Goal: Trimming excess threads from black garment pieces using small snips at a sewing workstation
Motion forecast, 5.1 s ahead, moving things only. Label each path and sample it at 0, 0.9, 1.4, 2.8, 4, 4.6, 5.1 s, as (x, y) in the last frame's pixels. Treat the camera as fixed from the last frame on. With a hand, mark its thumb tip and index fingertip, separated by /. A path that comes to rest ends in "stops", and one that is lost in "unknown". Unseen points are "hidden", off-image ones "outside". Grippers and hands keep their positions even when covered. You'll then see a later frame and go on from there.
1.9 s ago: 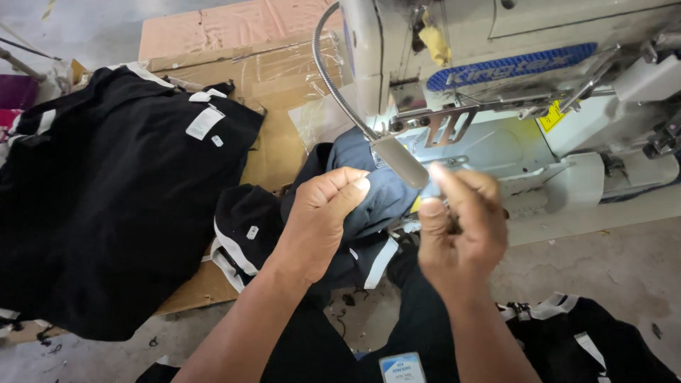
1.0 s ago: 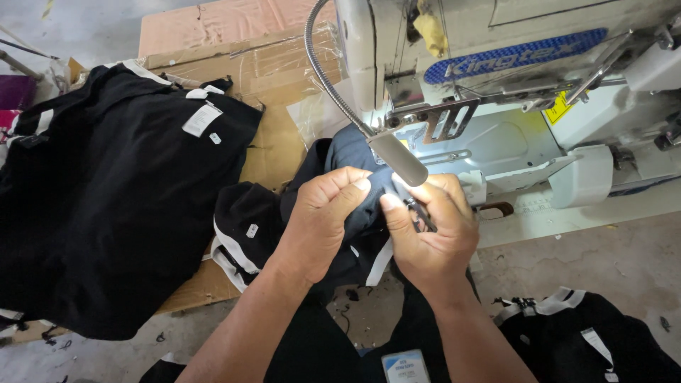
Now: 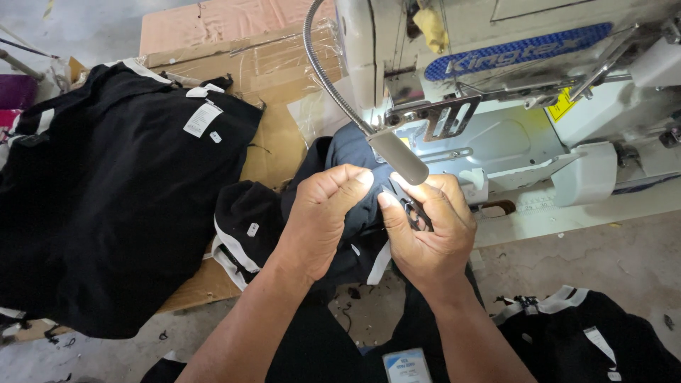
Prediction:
black garment with white trim: (362, 209) (360, 209) (356, 157) (378, 171) (364, 204) (357, 214) (359, 216)
small metal thread snips: (411, 206) (408, 205) (437, 219) (442, 205) (410, 211) (402, 207) (401, 202)
left hand: (372, 179)/(379, 184) (370, 177)/(378, 184) (382, 193)/(380, 202) (375, 177)/(366, 154) (360, 176)/(368, 187) (364, 176)/(378, 184) (367, 178)/(372, 190)
right hand: (386, 193)/(401, 183) (384, 191)/(398, 183) (390, 200)/(423, 173) (421, 170)/(429, 183) (388, 200)/(401, 183) (380, 188)/(392, 174) (377, 186)/(390, 175)

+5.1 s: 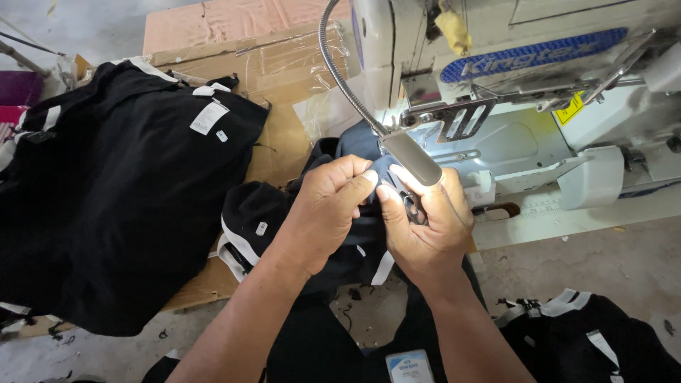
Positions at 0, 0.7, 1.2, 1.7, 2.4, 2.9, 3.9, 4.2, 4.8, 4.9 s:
black garment with white trim: (367, 216) (371, 210) (369, 212) (370, 210) (376, 215) (389, 196) (386, 177) stops
small metal thread snips: (410, 202) (420, 201) (416, 202) (418, 201) (421, 202) (454, 207) (441, 215) (435, 212) stops
left hand: (376, 178)/(381, 190) (370, 176)/(381, 184) (374, 176)/(386, 185) (377, 178)/(381, 191) (376, 176)/(387, 189) (361, 181)/(367, 184) (399, 188)/(376, 162) stops
right hand: (386, 186)/(399, 175) (395, 186)/(416, 185) (390, 185)/(408, 182) (393, 183)/(411, 182) (392, 179)/(413, 181) (448, 180)/(439, 183) (419, 196)/(430, 181) (411, 189)/(423, 180) stops

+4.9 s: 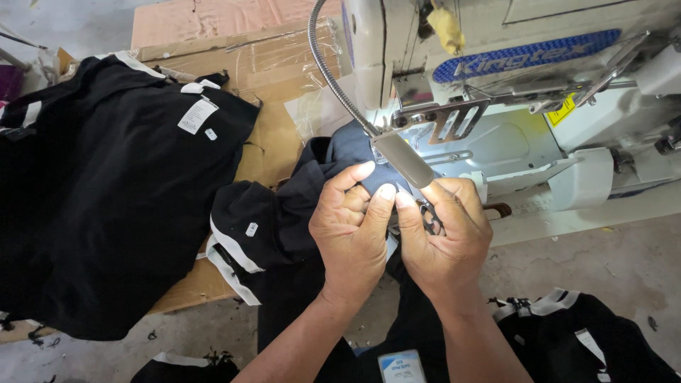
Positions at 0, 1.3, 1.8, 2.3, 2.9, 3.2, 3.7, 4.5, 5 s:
black garment with white trim: (377, 179) (386, 192) (377, 204) (372, 206) (369, 212) (369, 212) (369, 213) (377, 210) (370, 213)
small metal thread snips: (427, 214) (437, 208) (437, 191) (413, 220) (409, 215) (409, 216) (409, 217) (443, 194) (410, 218)
left hand: (391, 189)/(372, 165) (380, 209)/(372, 184) (368, 193)/(379, 202) (367, 189)/(377, 201) (371, 192)/(378, 209) stops
right hand: (405, 190)/(415, 180) (421, 186)/(420, 185) (409, 171)/(415, 176) (394, 202)/(407, 183) (386, 198)/(399, 185) (387, 203)/(400, 189) (386, 201)/(400, 188) (431, 190)/(439, 179) (386, 200)/(402, 189)

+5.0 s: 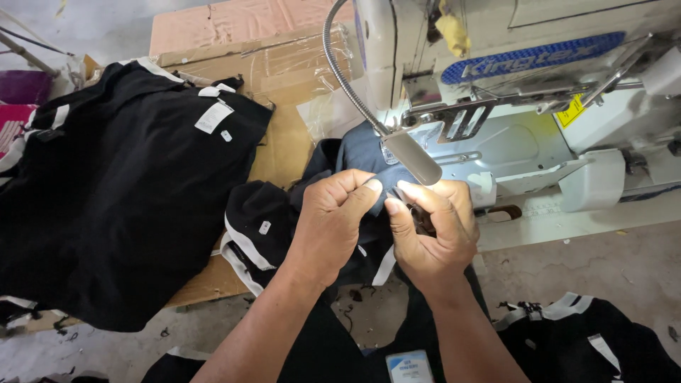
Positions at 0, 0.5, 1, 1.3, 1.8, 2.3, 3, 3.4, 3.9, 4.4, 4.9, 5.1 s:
black garment with white trim: (377, 209) (392, 204) (388, 204) (391, 205) (389, 205) (385, 204) (398, 208) (376, 182) (370, 207) (378, 180) (374, 167) (374, 163)
small metal thread snips: (415, 213) (441, 207) (431, 205) (434, 208) (430, 219) (428, 219) (455, 186) (459, 238) (449, 226) (450, 187) (441, 201) (435, 206)
left hand: (375, 187)/(382, 204) (382, 193)/(385, 212) (383, 187)/(384, 203) (384, 186)/(387, 200) (386, 186)/(387, 201) (390, 182)/(388, 201) (397, 189)/(394, 207) (396, 211)/(402, 211) (402, 265)/(406, 254) (408, 227)/(404, 217) (394, 195)/(396, 188) (393, 194)/(400, 197)
right hand: (392, 196)/(408, 185) (424, 183)/(435, 180) (418, 193)/(431, 188) (422, 198)/(433, 189) (406, 202)/(421, 194) (401, 198)/(416, 192) (444, 182)/(446, 187) (432, 240)/(428, 226) (436, 219)/(438, 257) (421, 184)/(431, 197) (415, 197)/(426, 220) (414, 200)/(424, 225)

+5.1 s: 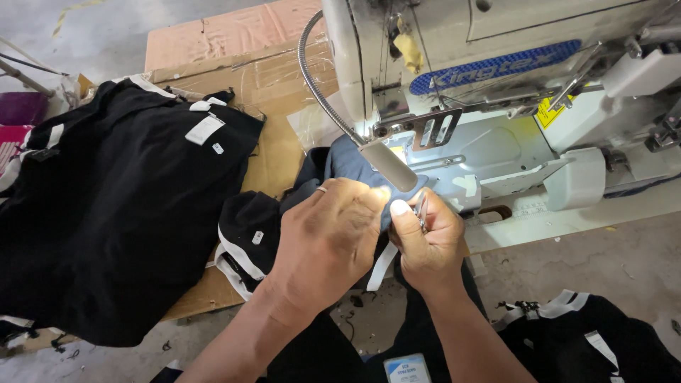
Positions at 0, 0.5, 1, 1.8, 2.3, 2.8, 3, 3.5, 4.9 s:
black garment with white trim: (356, 172) (380, 196) (372, 204) (357, 204) (360, 191) (344, 185) (344, 183) stops
small metal thread snips: (419, 212) (410, 227) (410, 234) (449, 221) (436, 202) (431, 210) (428, 209) (425, 216) (424, 210)
left hand: (374, 202)/(382, 205) (355, 207)/(366, 201) (341, 188)/(340, 198) (373, 250)/(378, 234) (369, 218)/(368, 224) (381, 195)/(386, 207) (384, 192)/(386, 201) (390, 185)/(393, 194) (388, 192)/(394, 206)
right hand: (398, 206)/(409, 230) (392, 219)/(404, 242) (392, 226)/(411, 249) (411, 214)/(432, 244) (404, 189)/(402, 206) (410, 190)/(410, 209) (409, 189)/(407, 209) (406, 192)/(416, 177) (404, 190)/(407, 189)

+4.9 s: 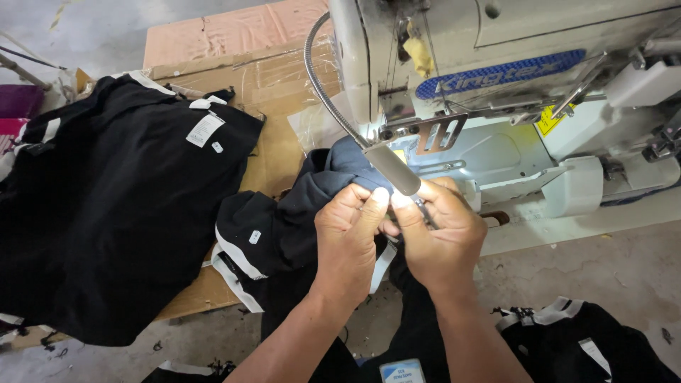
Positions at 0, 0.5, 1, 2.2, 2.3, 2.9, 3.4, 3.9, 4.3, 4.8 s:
black garment with white trim: (343, 179) (345, 180) (343, 185) (350, 187) (351, 187) (355, 186) (352, 185) (331, 163) stops
small metal thread snips: (422, 211) (451, 221) (420, 221) (417, 220) (417, 220) (414, 221) (433, 198) (433, 188) (419, 208) (416, 206)
left hand: (388, 192)/(392, 206) (378, 196)/(387, 202) (388, 200)/(391, 210) (378, 204)/(381, 217) (378, 204)/(381, 218) (380, 208)/(382, 218) (383, 208)/(381, 218) (375, 166)/(382, 162) (378, 163)/(388, 163) (381, 163)/(388, 168)
right hand: (403, 191)/(406, 190) (433, 198)/(432, 185) (396, 202)/(411, 198) (393, 206)/(408, 199) (393, 204)/(407, 200) (394, 210)/(409, 203) (396, 190)/(423, 160) (417, 176)/(428, 170) (395, 184)/(396, 180) (390, 178)/(395, 168)

